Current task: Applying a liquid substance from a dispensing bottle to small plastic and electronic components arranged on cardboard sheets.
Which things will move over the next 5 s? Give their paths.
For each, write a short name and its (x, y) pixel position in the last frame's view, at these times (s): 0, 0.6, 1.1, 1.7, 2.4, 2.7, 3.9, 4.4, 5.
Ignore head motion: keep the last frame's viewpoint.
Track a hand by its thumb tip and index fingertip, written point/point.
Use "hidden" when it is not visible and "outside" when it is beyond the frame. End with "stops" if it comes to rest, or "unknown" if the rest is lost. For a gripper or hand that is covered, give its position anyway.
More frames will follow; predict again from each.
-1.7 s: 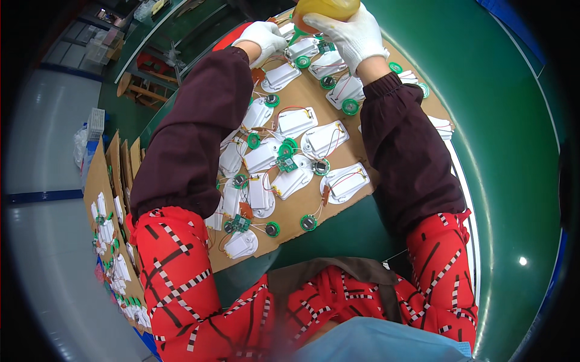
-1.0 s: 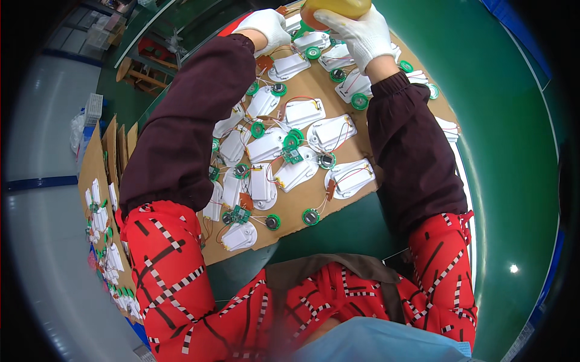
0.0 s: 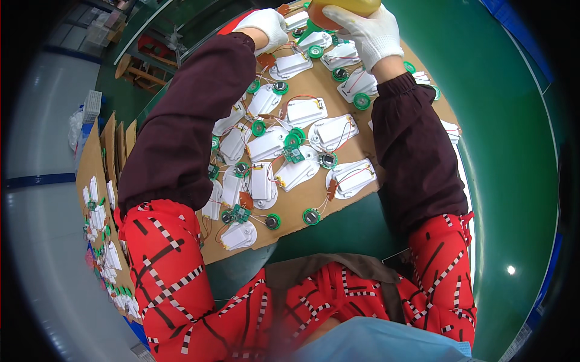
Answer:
squeeze bottle of amber glue with green nozzle: (341, 8) (339, 9) (347, 6) (338, 6) (339, 4) outside (398, 49) (384, 48) (385, 49)
left hand: (280, 39)/(282, 33) (286, 36)/(282, 31) (288, 36)/(283, 31) (290, 35)/(286, 29) (294, 33)/(288, 28) (293, 34)/(287, 26) (315, 51)/(310, 48) (316, 51)/(313, 45) (314, 51)/(308, 43)
right hand: (328, 10)/outside (327, 12)/outside (333, 8)/outside (324, 14)/outside (326, 8)/outside outside (403, 40)/(414, 26) (373, 47)/(395, 28) (367, 49)/(383, 31)

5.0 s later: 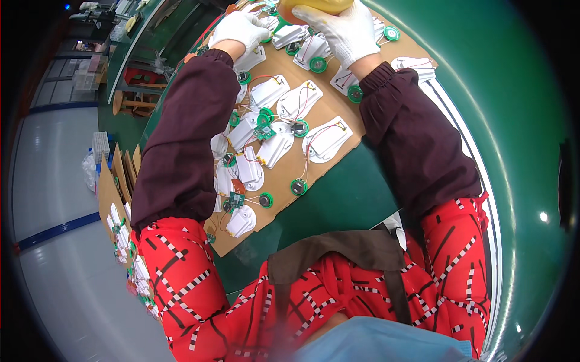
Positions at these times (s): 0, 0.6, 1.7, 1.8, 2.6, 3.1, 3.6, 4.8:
squeeze bottle of amber glue with green nozzle: (313, 5) (309, 8) (318, 4) (315, 4) (313, 3) (363, 4) outside (362, 5)
left hand: (265, 35)/(258, 30) (265, 36)/(260, 34) (271, 27)/(268, 12) (271, 26)/(267, 12) (274, 24)/(274, 18) (251, 44)/(249, 38) (306, 50)/(290, 52) (281, 47)/(277, 48)
right hand: (292, 13)/outside (291, 16)/outside (299, 10)/outside (297, 12)/outside (299, 12)/outside outside outside outside

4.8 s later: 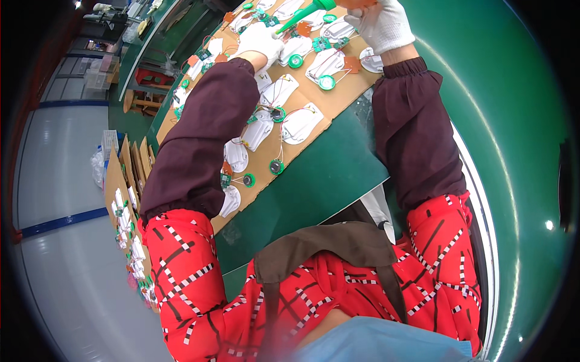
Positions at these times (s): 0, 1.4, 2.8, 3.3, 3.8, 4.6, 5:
left hand: (280, 45)/(277, 45) (270, 52)/(270, 47) (229, 43)/(260, 18) (244, 40)/(262, 23) (280, 50)/(278, 45) (281, 52)/(279, 39) (298, 63)/(293, 50)
right hand: outside (302, 29)/(315, 0) (321, 25)/(331, 4) (304, 35)/(319, 9) (314, 27)/(329, 1) outside outside

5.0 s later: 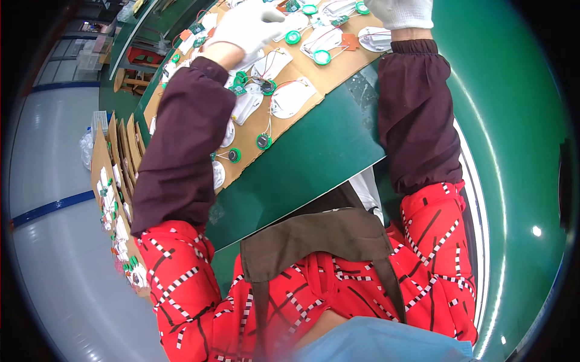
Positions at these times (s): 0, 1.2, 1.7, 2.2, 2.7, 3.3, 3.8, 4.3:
left hand: (280, 32)/(276, 19) (272, 36)/(268, 30) (284, 30)/(271, 28) (280, 32)/(269, 32) (282, 32)/(271, 30) (279, 30)/(269, 29) (274, 32)/(266, 29) (270, 28)/(263, 24)
right hand: outside outside outside (313, 0)/outside (326, 0)/outside outside outside outside

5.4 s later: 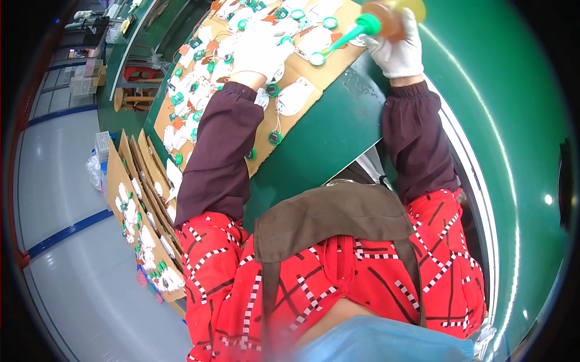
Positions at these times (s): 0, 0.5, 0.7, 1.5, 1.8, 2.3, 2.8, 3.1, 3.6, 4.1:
squeeze bottle of amber glue with green nozzle: (391, 15) (446, 2) (444, 3) (400, 21) (391, 28) (387, 31) (387, 33) (389, 32) stops
white plastic housing with wired boards and green speaker: (361, 39) (361, 39) (354, 44) (334, 59) (338, 59) (341, 55) stops
left hand: (289, 48)/(279, 36) (358, 41)/(355, 33) (347, 49)/(346, 43) (331, 43)/(323, 44) (339, 41)/(329, 43) (347, 50)/(330, 46) (350, 51)/(330, 47) (349, 51)/(331, 48) stops
right hand: (403, 16)/(380, 4) (460, 5)/outside (457, 1)/outside (393, 24)/(395, 11) (375, 40)/(387, 19) (368, 45)/(381, 22) (370, 44)/(384, 22) (373, 45)/(385, 23) stops

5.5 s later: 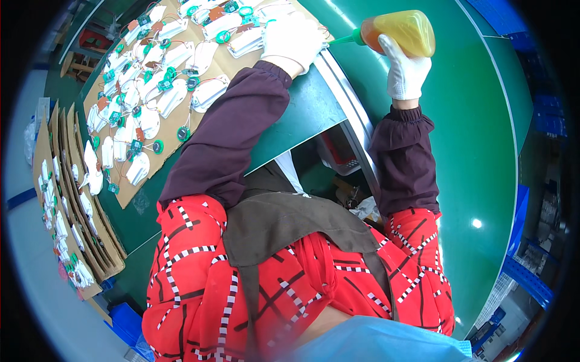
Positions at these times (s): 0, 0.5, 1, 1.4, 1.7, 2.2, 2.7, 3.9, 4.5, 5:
squeeze bottle of amber glue with green nozzle: (398, 33) (427, 41) (441, 11) outside outside outside outside outside outside outside
white plastic housing with wired boards and green speaker: (321, 43) (303, 42) (301, 47) stops
left hand: (322, 41)/(308, 32) (309, 40)/(292, 36) (301, 11)/(289, 1) outside (298, 7)/(288, 4) outside outside (301, 4)/outside stops
right hand: (382, 36)/(395, 24) (425, 37)/(425, 31) (449, 12)/outside outside outside outside outside outside outside outside

